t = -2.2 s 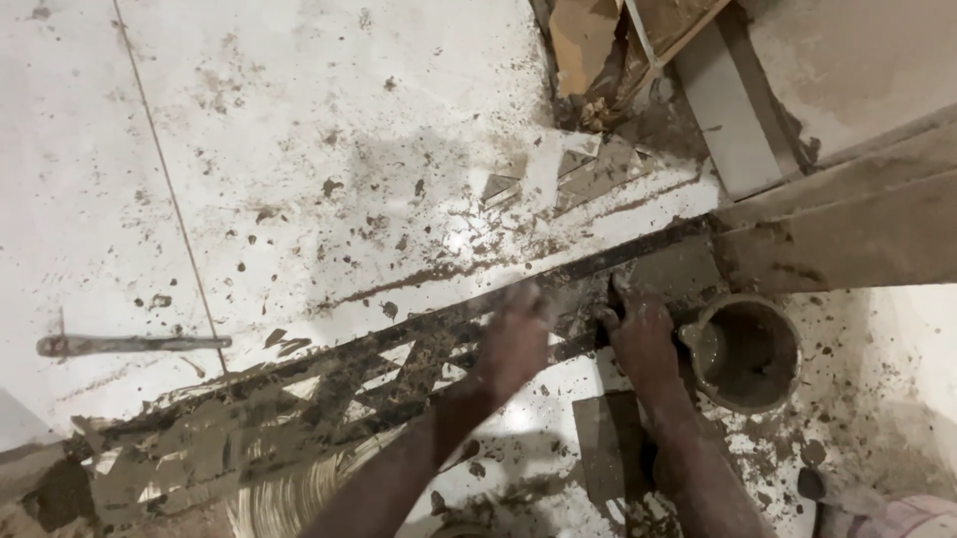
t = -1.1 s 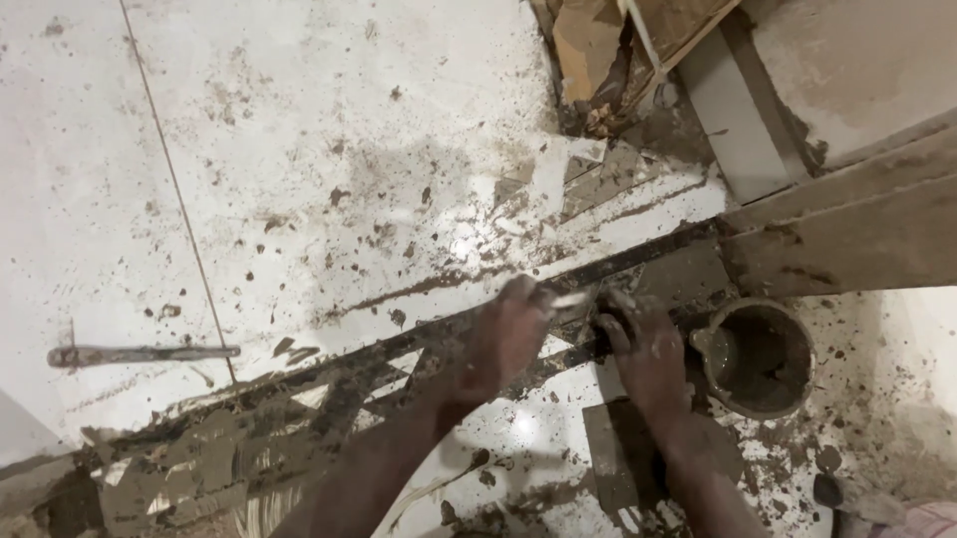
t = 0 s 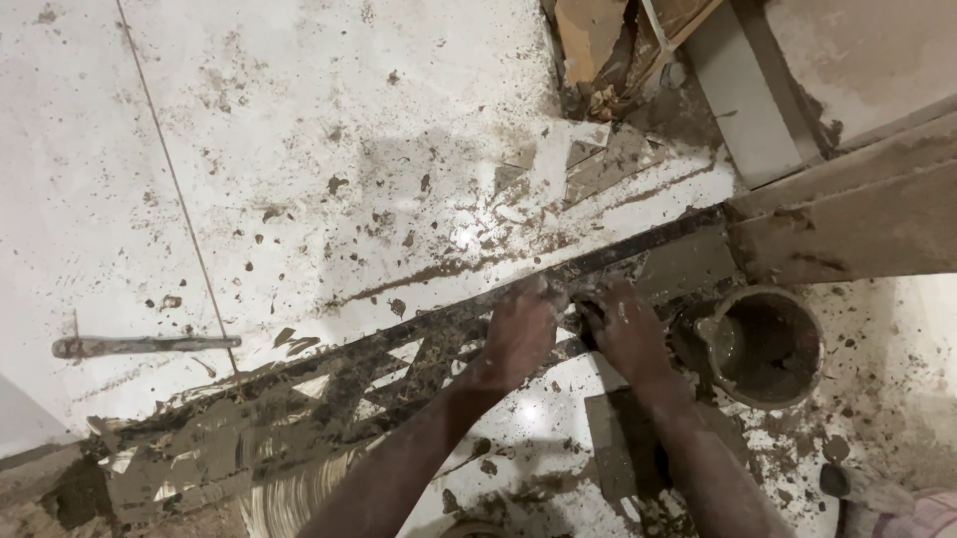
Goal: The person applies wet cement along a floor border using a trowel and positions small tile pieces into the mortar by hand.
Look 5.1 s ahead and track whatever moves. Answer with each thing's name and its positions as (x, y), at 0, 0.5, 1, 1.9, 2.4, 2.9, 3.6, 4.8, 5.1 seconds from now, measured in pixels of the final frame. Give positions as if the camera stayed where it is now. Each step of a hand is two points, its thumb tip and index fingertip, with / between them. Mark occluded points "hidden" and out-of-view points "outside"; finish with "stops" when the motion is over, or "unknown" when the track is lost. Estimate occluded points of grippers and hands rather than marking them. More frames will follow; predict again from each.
small white triangular tile piece: (507, 176) (510, 174) (521, 229) (558, 285) (561, 287) (564, 287) (566, 282) (583, 291) (598, 285)
left hand: (550, 309)/(551, 301) (520, 206)/(505, 183) (529, 227)/(529, 226) (559, 295)/(561, 300) (565, 308)/(567, 284) (566, 300)/(568, 283) (578, 295)/(579, 287) (578, 293)/(578, 283) (565, 271)/(572, 274)
right hand: (586, 310)/(601, 282) (606, 335)/(611, 313) (628, 328)/(630, 308) (599, 296)/(602, 285) (600, 289)/(595, 279) (603, 296)/(609, 284) (601, 288)/(612, 278) (618, 295)/(611, 280) (624, 277)/(617, 265)

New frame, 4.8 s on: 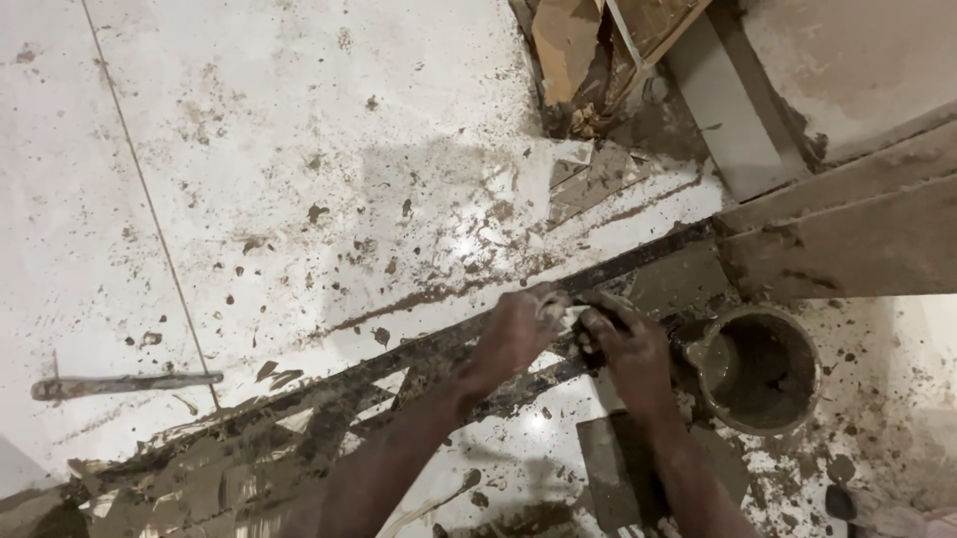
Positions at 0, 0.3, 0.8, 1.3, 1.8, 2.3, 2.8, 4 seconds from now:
left hand: (558, 316)/(559, 305) (545, 294)/(552, 296) (539, 268)/(555, 283) (529, 278)/(548, 277) (542, 275)/(552, 277) (546, 263)/(551, 272) (566, 296)/(564, 289) (543, 255)/(532, 229)
right hand: (598, 319)/(591, 302) (604, 299)/(597, 286) (595, 292)/(594, 282) (586, 298)/(597, 281) (586, 298)/(600, 286) (608, 370)/(604, 350) (623, 422)/(630, 398) (866, 526)/(928, 489)

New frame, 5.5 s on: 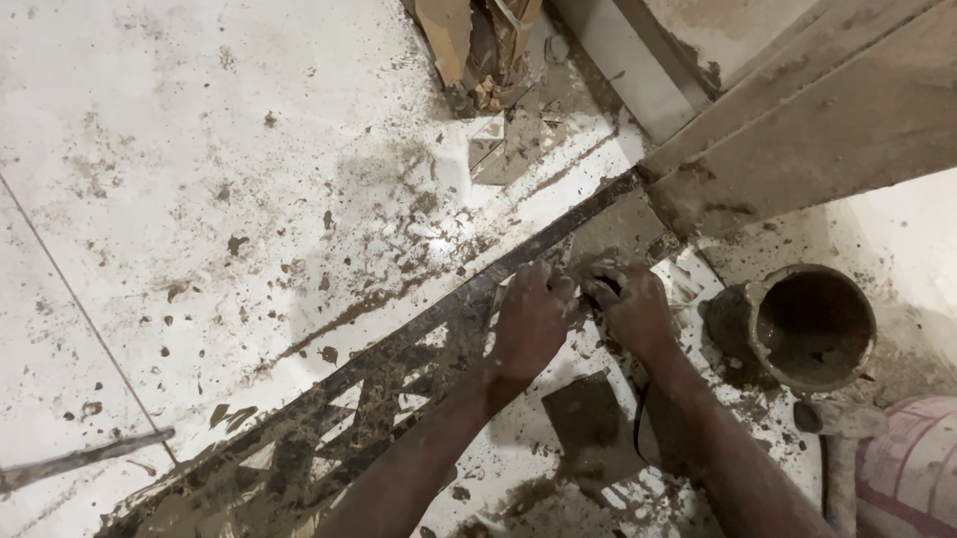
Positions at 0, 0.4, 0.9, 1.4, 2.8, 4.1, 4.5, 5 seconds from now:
small cement-smeared triangular tile piece: (562, 279) (567, 277) hidden hidden (583, 277) (590, 277) (584, 279) (591, 290)
left hand: (567, 302)/(563, 284) (566, 293)/(561, 288) (568, 281)/(559, 285) (561, 293)/(570, 280) (567, 286)/(575, 254) (572, 281)/(576, 262) (577, 273)/(580, 268) (575, 293)/(578, 278)
right hand: (591, 281)/(591, 275) (590, 276)/(592, 271) (594, 278)/(598, 265) (595, 276)/(599, 265) (583, 290)/(590, 249) (584, 299)/(588, 255) (589, 302)/(605, 259) (599, 298)/(606, 270)

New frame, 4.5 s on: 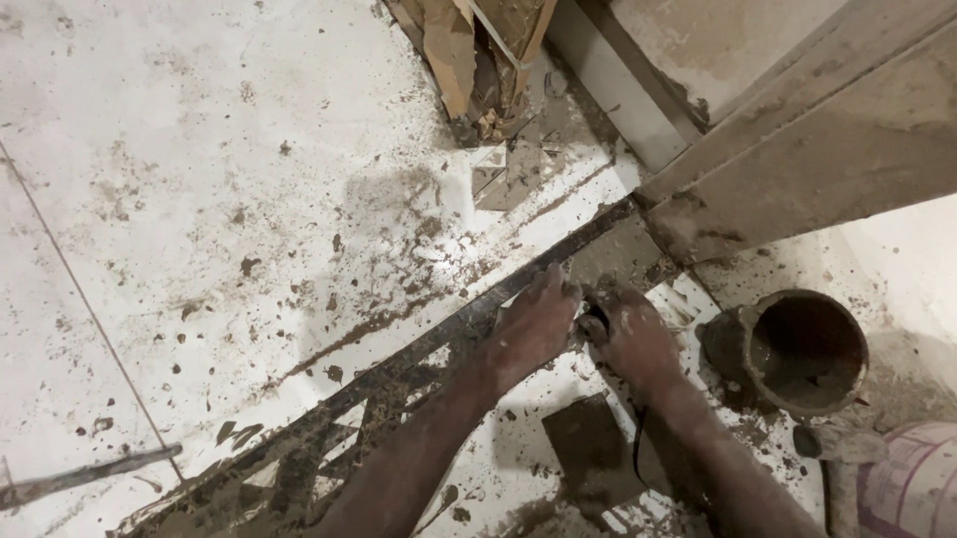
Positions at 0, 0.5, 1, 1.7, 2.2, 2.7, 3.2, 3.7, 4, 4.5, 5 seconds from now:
trowel: (661, 454) (661, 454) (679, 454) (643, 322) (614, 323) (588, 378) (660, 441) (647, 431) stops
small cement-smeared triangular tile piece: (579, 306) (586, 317) (501, 340) (473, 401) (450, 417) (457, 424) (513, 377) (573, 324) (573, 315) stops
left hand: (571, 301)/(574, 296) (570, 320)/(573, 305) (507, 349)/(502, 334) (493, 397)/(492, 378) (474, 412)/(479, 392) (477, 419)/(455, 389) (529, 374)/(526, 351) (569, 323)/(569, 289) (559, 306)/(564, 295) (554, 321)/(551, 308) (559, 315)/(562, 306)
right hand: (584, 329)/(600, 287) (594, 325)/(601, 298) (702, 512)/(722, 467) (675, 397)/(673, 369) (661, 363)/(657, 362) (638, 439)/(644, 429) (698, 508)/(678, 476) (595, 318)/(594, 309) (597, 309)/(591, 312) (589, 314)/(588, 297) (589, 310)/(587, 299)

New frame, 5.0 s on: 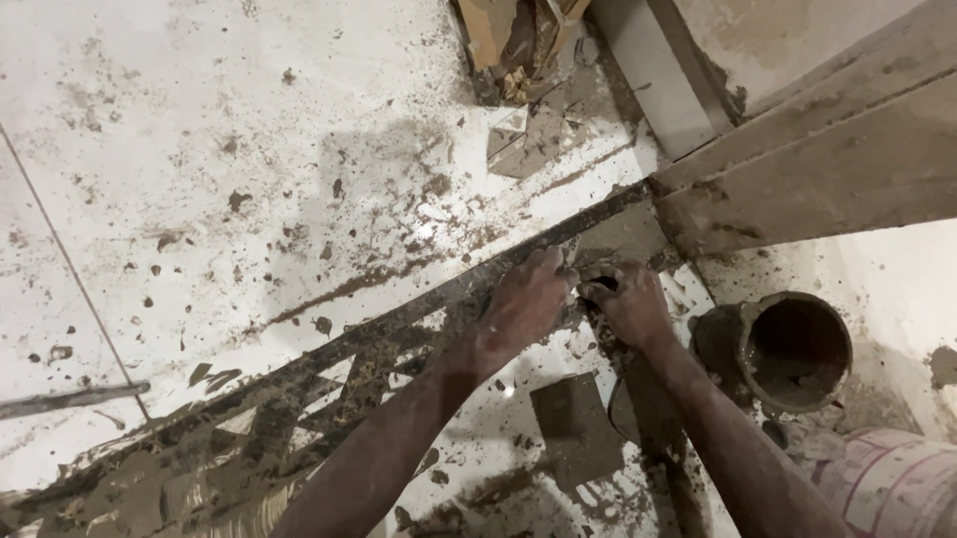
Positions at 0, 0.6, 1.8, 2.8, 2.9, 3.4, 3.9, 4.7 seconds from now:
left hand: (558, 288)/(562, 279) (561, 281)/(567, 266) (484, 191)/(489, 175) (554, 264)/(553, 242) (551, 274)/(560, 248) (568, 276)/(562, 260) (547, 252)/(547, 249) (530, 267)/(527, 260)
right hand: (588, 286)/(587, 275) (589, 279)/(587, 264) (593, 280)/(593, 265) (616, 273)/(631, 261) (615, 268)/(625, 257) (612, 269)/(606, 263) (642, 284)/(658, 262) (625, 284)/(616, 256)

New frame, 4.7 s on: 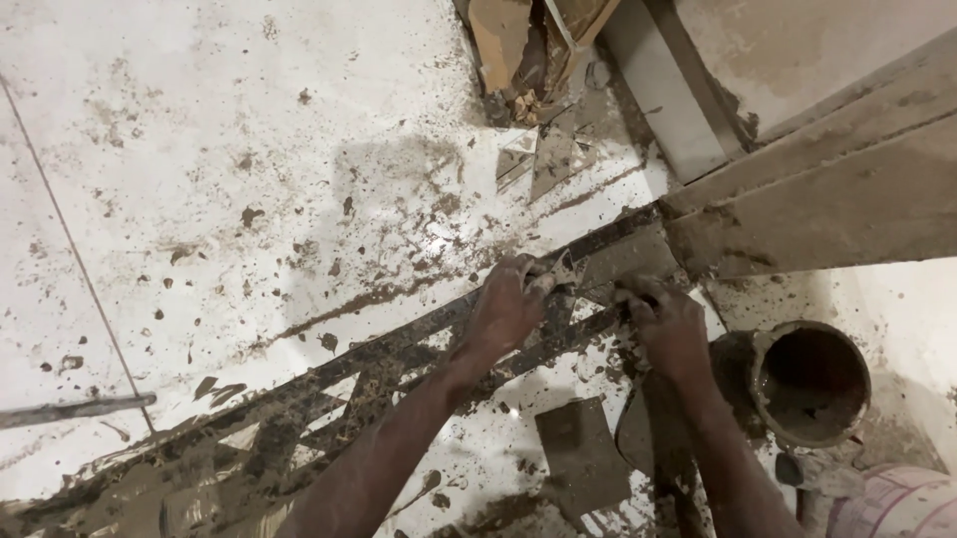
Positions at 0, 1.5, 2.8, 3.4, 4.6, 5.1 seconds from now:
long brown tile strip: (552, 161) (552, 161) (552, 161) (552, 161) (535, 148) (602, 274)
left hand: (544, 286)/(541, 278) (565, 285)/(559, 277) (557, 262)/(553, 261) (502, 176)/(497, 164) (504, 165)/(499, 166) (552, 337)/(550, 347)
right hand: (639, 304)/(630, 275) (617, 293)/(620, 277) (606, 307)/(608, 288) (639, 315)/(641, 293) (642, 300)/(652, 272) (607, 302)/(592, 292)

